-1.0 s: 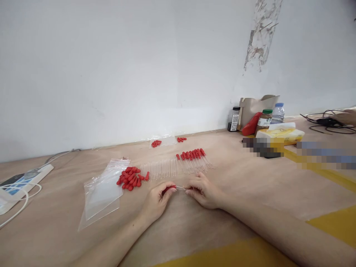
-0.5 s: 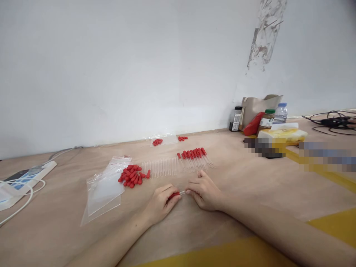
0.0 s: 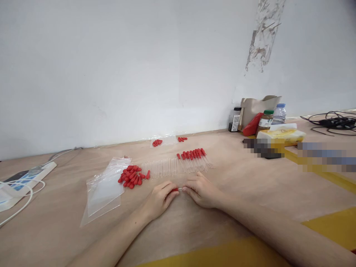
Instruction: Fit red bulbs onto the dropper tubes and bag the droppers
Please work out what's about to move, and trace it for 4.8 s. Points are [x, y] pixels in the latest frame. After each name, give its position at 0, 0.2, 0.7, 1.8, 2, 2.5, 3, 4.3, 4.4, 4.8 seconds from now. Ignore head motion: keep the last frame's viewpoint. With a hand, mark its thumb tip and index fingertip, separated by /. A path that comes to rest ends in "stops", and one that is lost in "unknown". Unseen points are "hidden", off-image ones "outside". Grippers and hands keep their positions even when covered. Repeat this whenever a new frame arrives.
red rubber bulb: [175, 191] [173, 188] [183, 155] hidden hidden hidden hidden hidden hidden hidden
clear glass dropper tube: [181, 189] [182, 189] [187, 163] hidden hidden hidden hidden hidden hidden hidden
red rubber bulb: [148, 175] [148, 175] [148, 175] [148, 175] [147, 175] [166, 182] [169, 185] [172, 193] stops
clear glass dropper tube: hidden hidden hidden hidden hidden [187, 167] [181, 181] [182, 190] [181, 191] [179, 192]
left hand: [177, 192]/[179, 193] [174, 189]/[178, 185] [170, 190]/[171, 189] [154, 175]/[152, 176] [150, 174]/[146, 175] [166, 183]/[166, 183] [172, 186]/[173, 187] [176, 194]/[178, 196] stops
right hand: [185, 189]/[186, 193] [188, 190]/[191, 193] [188, 160]/[192, 167] [179, 163]/[181, 164] [179, 164]/[178, 165] [190, 167]/[186, 164] [188, 184]/[186, 185] [188, 189]/[186, 191] [187, 189]/[187, 193] [184, 190]/[187, 197]

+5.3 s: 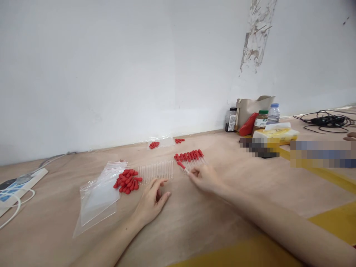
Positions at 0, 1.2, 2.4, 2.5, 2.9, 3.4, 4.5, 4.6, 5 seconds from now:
red rubber bulb: [181, 165] [176, 159] hidden hidden hidden hidden hidden hidden hidden
red rubber bulb: hidden [138, 180] [151, 181] [160, 187] [168, 191] [167, 188] [170, 197] [170, 198] [168, 193]
clear glass dropper tube: hidden hidden [189, 171] [187, 174] [184, 181] [180, 186] [179, 193] [179, 195] [177, 191]
left hand: [168, 192]/[169, 182] [169, 195]/[171, 195] [155, 181]/[156, 182] [162, 187]/[162, 188] [172, 192]/[166, 191] [171, 189]/[170, 188] [175, 198]/[178, 199] [176, 198]/[178, 199] [173, 195]/[176, 194]
right hand: [191, 174]/[192, 180] [176, 164]/[178, 166] [193, 173]/[194, 174] [192, 177]/[190, 176] [189, 182]/[185, 183] [187, 186]/[185, 188] [185, 191]/[183, 194] [185, 192]/[183, 195] [181, 192]/[180, 194]

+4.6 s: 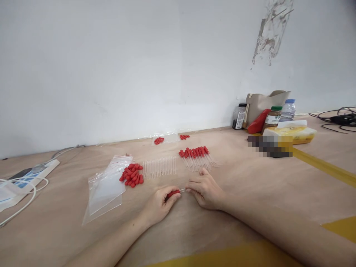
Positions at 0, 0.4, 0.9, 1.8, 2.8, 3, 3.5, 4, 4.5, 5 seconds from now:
red rubber bulb: [174, 193] [173, 188] [181, 171] [183, 153] hidden hidden hidden hidden hidden hidden
clear glass dropper tube: [184, 190] [181, 186] [192, 173] hidden hidden hidden hidden hidden hidden hidden
red rubber bulb: hidden hidden hidden hidden hidden hidden hidden [174, 192] [173, 182] [177, 190]
clear glass dropper tube: hidden hidden hidden hidden hidden hidden [199, 168] [187, 179] [185, 182] [186, 187]
left hand: [180, 193]/[182, 195] [177, 190]/[181, 189] [171, 189]/[174, 178] [173, 189]/[176, 189] [162, 178]/[161, 179] [148, 178]/[143, 177] [144, 178]/[141, 180] [176, 193]/[177, 187] [176, 184]/[177, 186] [179, 190]/[182, 192]
right hand: [189, 188]/[187, 191] [186, 188]/[184, 189] [197, 173]/[198, 178] [187, 161]/[188, 162] unknown

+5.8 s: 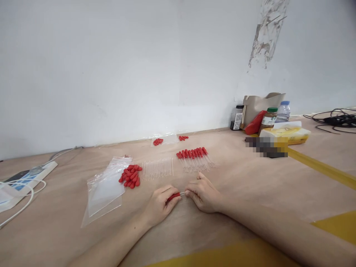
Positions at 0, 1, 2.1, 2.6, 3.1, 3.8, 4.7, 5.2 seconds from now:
red rubber bulb: [174, 196] [197, 154] hidden hidden hidden hidden hidden hidden
clear glass dropper tube: [183, 193] [202, 162] hidden hidden hidden hidden hidden hidden
clear glass dropper tube: hidden hidden hidden hidden [181, 159] [190, 175] [185, 186] [184, 190]
left hand: [179, 197]/[181, 197] [177, 193]/[180, 192] [177, 194]/[181, 192] [166, 181]/[166, 183] [141, 163]/[133, 167] [172, 190]/[172, 184] [180, 188]/[182, 191] [181, 192]/[183, 195]
right hand: [188, 192]/[191, 197] [202, 163]/[203, 168] [179, 160]/[182, 163] [175, 164]/[176, 160] [186, 163]/[184, 158] [198, 176]/[192, 176] [191, 185]/[184, 185] [189, 189]/[187, 193]

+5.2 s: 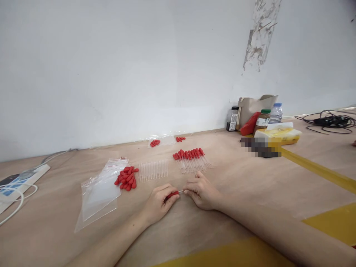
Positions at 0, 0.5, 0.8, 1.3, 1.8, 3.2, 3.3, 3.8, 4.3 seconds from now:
red rubber bulb: [173, 194] [179, 180] [200, 157] [193, 154] hidden hidden hidden hidden hidden
clear glass dropper tube: [181, 191] [190, 179] [206, 164] hidden hidden hidden hidden hidden hidden
red rubber bulb: hidden hidden hidden hidden hidden [138, 164] [142, 167] [166, 179] [167, 183]
clear glass dropper tube: hidden hidden hidden hidden hidden hidden [173, 165] [187, 169] [178, 180]
left hand: [178, 194]/[180, 197] [171, 192]/[173, 183] [172, 192]/[176, 190] [174, 193]/[177, 191] [174, 193]/[177, 191] [141, 163]/[142, 164] [143, 161]/[145, 161] [168, 182]/[164, 181] [171, 186]/[174, 183]
right hand: [186, 191]/[184, 194] [194, 179]/[191, 181] [206, 166]/[206, 170] [193, 158]/[194, 162] [189, 160]/[190, 162] [170, 166]/[170, 161] [175, 164]/[174, 165] [193, 170]/[188, 170] [185, 181]/[179, 179]

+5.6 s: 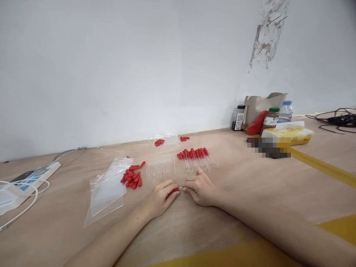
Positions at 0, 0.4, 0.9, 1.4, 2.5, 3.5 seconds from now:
red rubber bulb: [175, 191] [172, 185] [192, 150] [190, 154] hidden hidden
clear glass dropper tube: [181, 188] [181, 184] [196, 157] hidden hidden hidden
red rubber bulb: [142, 164] [142, 164] [142, 164] [142, 164] [147, 158] [173, 182]
clear glass dropper tube: hidden hidden hidden hidden [174, 161] [183, 181]
left hand: [178, 191]/[181, 193] [175, 186]/[177, 182] [173, 186]/[173, 189] [174, 186]/[174, 189] [150, 156]/[148, 158] [175, 183]/[178, 186]
right hand: [185, 188]/[186, 191] [186, 185]/[186, 187] [195, 156]/[198, 161] [191, 158]/[195, 161] [174, 160]/[174, 158] [190, 185]/[184, 183]

